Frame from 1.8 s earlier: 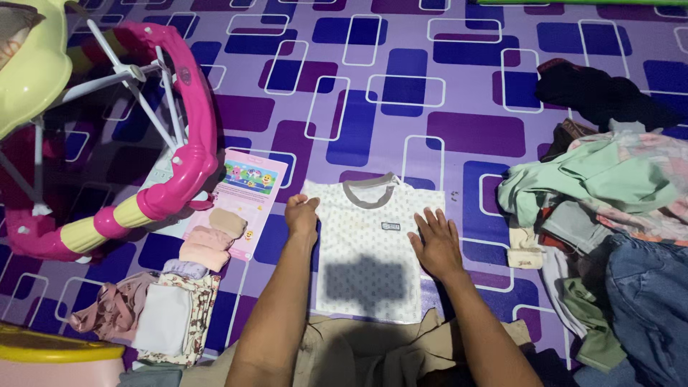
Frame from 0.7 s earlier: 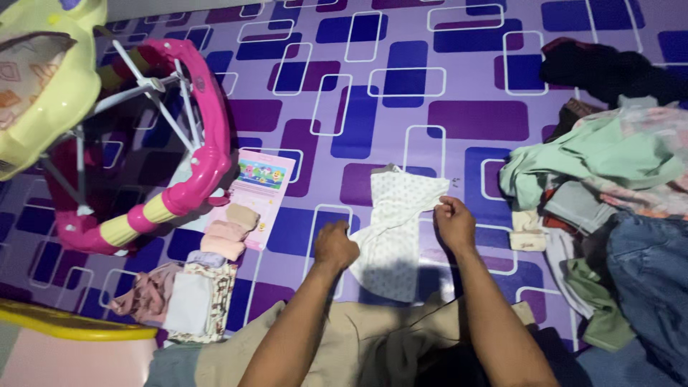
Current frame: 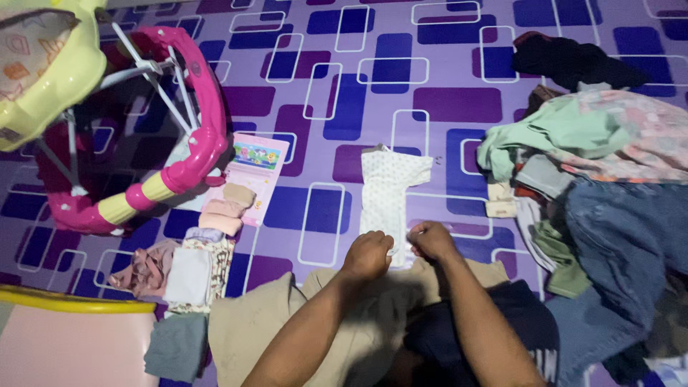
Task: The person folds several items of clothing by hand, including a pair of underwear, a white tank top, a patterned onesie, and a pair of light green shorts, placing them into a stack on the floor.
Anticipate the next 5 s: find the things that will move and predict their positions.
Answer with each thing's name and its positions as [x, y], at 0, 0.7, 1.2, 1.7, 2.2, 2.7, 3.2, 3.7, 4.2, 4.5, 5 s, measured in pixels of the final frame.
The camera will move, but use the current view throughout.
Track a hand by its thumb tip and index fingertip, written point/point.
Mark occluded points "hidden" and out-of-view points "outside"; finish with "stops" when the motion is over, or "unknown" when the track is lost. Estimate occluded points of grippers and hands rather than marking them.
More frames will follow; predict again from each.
white patterned baby shirt: [387, 202] [388, 205] [372, 198] [349, 203] [339, 199] [343, 201] [344, 200] [345, 197] [343, 197] [344, 198] [375, 207]
left hand: [387, 255]/[386, 246] [401, 276]/[395, 263] [336, 242]/[335, 242] [366, 231]/[366, 225] [392, 212]/[383, 200] [382, 221]/[381, 211] [387, 233]/[385, 226] [303, 227]/[303, 222] [298, 229]/[299, 225] [302, 239]/[303, 232] [311, 215]/[310, 209]
right hand: [410, 235]/[412, 239] [402, 255]/[404, 250] [414, 234]/[415, 231] [403, 226]/[408, 215] [399, 211]/[402, 208] [405, 214]/[405, 209] [407, 219]/[405, 213] [379, 231]/[381, 220] [383, 225]/[380, 215] [379, 229]/[380, 213] [418, 217]/[420, 208]

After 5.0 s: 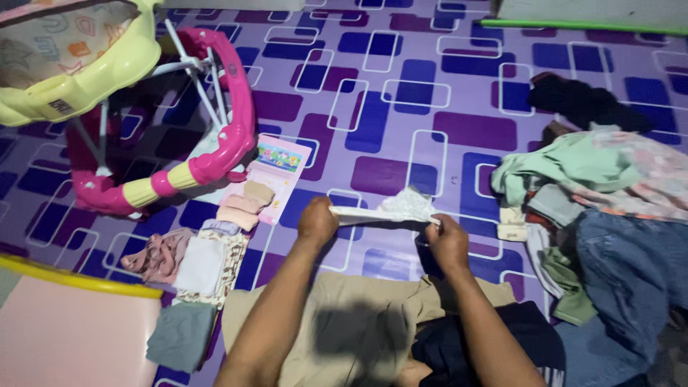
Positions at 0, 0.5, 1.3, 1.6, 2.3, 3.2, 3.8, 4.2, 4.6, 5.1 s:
white patterned baby shirt: [391, 212] [391, 244] [400, 196] [390, 223] [385, 214] [387, 224] [382, 221] [386, 222] [384, 227] [395, 217]
left hand: [330, 213]/[329, 207] [334, 216]/[338, 206] [343, 205]/[348, 199] [336, 227]/[338, 226] [367, 227]/[358, 203] [420, 230]/[416, 223] [405, 221]/[398, 212] [433, 237]/[429, 212] [434, 236]/[420, 212] [415, 267]/[430, 260]
right hand: [432, 225]/[435, 217] [453, 248]/[454, 233] [453, 228]/[456, 215] [436, 235]/[443, 229] [403, 213]/[416, 192] [446, 215]/[438, 215] [435, 218]/[440, 209] [438, 214]/[456, 204] [432, 220]/[436, 223] [412, 232]/[408, 224]

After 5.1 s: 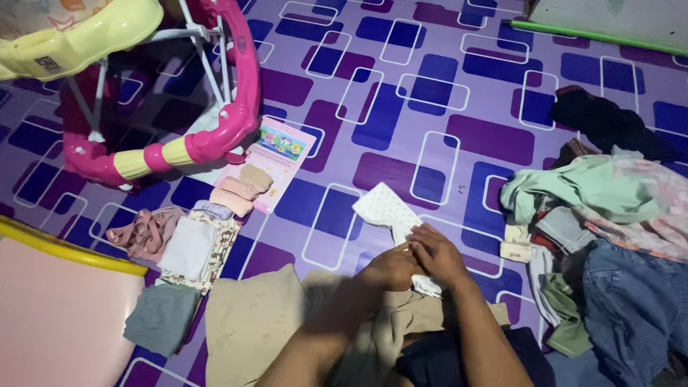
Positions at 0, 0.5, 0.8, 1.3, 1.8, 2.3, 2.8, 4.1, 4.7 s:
white patterned baby shirt: [398, 226] [380, 241] [380, 239] [377, 217] [380, 219] [379, 220] [377, 214] [369, 231] [360, 224]
left hand: [411, 281]/[428, 275] [363, 287]/[380, 275] [366, 287]/[377, 273] [364, 240]/[362, 230] [367, 237]/[360, 237] [370, 245]/[373, 222] [369, 243]/[366, 220] [357, 221]/[347, 221] [358, 219]/[358, 201]
right hand: [414, 245]/[411, 236] [382, 240]/[377, 222] [377, 231]/[374, 213] [385, 253]/[389, 252] [395, 227]/[396, 233] [393, 236]/[394, 250] [377, 252]/[384, 226] [390, 216]/[386, 226] [367, 220]/[373, 200]

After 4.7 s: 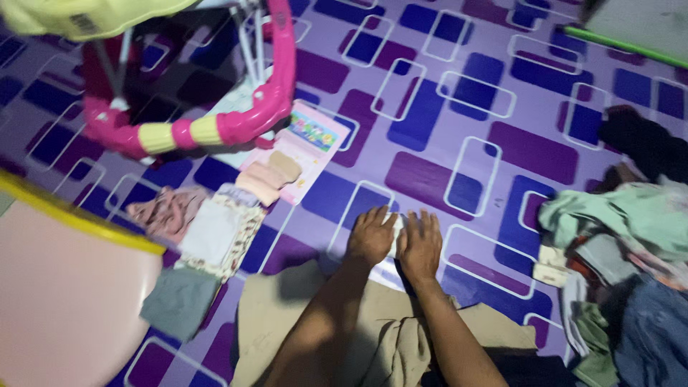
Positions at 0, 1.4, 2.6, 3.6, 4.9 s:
white patterned baby shirt: [396, 236] [192, 226] [170, 284] hidden [186, 354]
light green pants: [618, 215] [618, 215] [618, 215] [618, 215] [504, 253]
left hand: [394, 231]/[395, 211] [189, 220]/[182, 209] [209, 283]/[190, 262] [423, 271]/[416, 250] [459, 289]/[459, 280]
right hand: [403, 233]/[412, 212] [316, 246]/[317, 234] [312, 255]/[315, 241] [550, 281]/[569, 276] [494, 299]/[499, 274]

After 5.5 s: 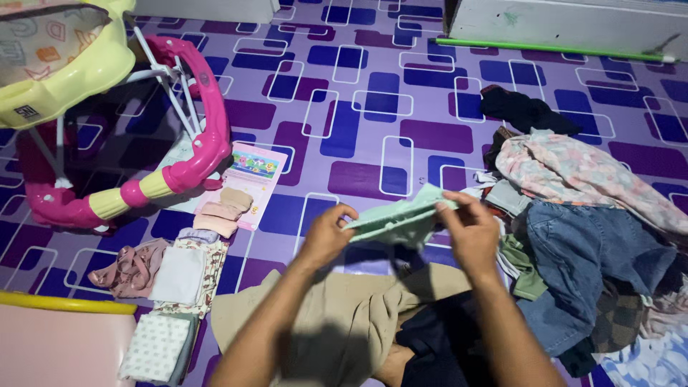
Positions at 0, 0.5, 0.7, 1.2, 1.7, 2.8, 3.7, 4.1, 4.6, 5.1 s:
light green pants: [398, 220] [378, 233] [377, 231] [363, 238] [357, 237] [431, 169] [404, 216] [404, 216] [406, 230] [410, 235]
left hand: [354, 229]/[355, 217] [330, 218]/[341, 214] [341, 231]/[329, 214] [353, 216]/[354, 199] [348, 198]/[354, 185] [433, 197]/[434, 174] [413, 177]/[401, 168] [408, 170]/[395, 162] [411, 182]/[406, 176] [410, 191]/[408, 186]
right hand: [439, 209]/[442, 197] [463, 189]/[455, 183] [460, 193]/[452, 185] [415, 238]/[421, 209] [388, 220]/[395, 213] [434, 125]/[438, 122] [443, 163]/[445, 146] [440, 170]/[435, 167] [418, 199]/[408, 162] [419, 199]/[413, 172]

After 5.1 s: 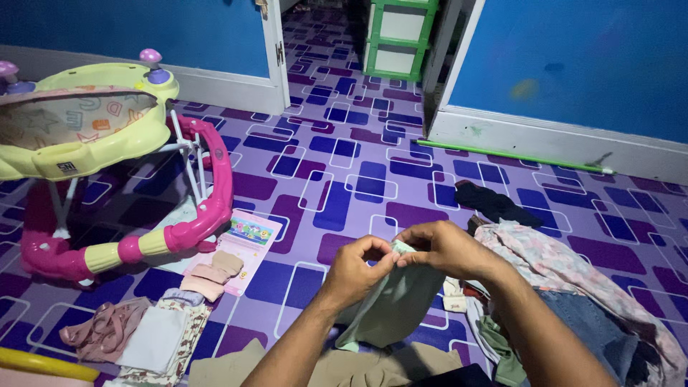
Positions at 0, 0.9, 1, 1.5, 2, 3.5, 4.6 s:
light green pants: [392, 301] [398, 274] [381, 286] [364, 316] [370, 322] [369, 281] [364, 293]
left hand: [394, 256]/[392, 252] [309, 281]/[309, 281] [301, 286]/[299, 287] [283, 300]/[280, 294] [298, 329]/[299, 325] [272, 285]/[276, 277] [284, 288]/[284, 283]
right hand: [401, 264]/[396, 242] [480, 247]/[480, 241] [466, 263]/[464, 262] [440, 296]/[444, 296] [445, 297]/[450, 296] [449, 298]/[450, 291] [429, 329]/[431, 317]

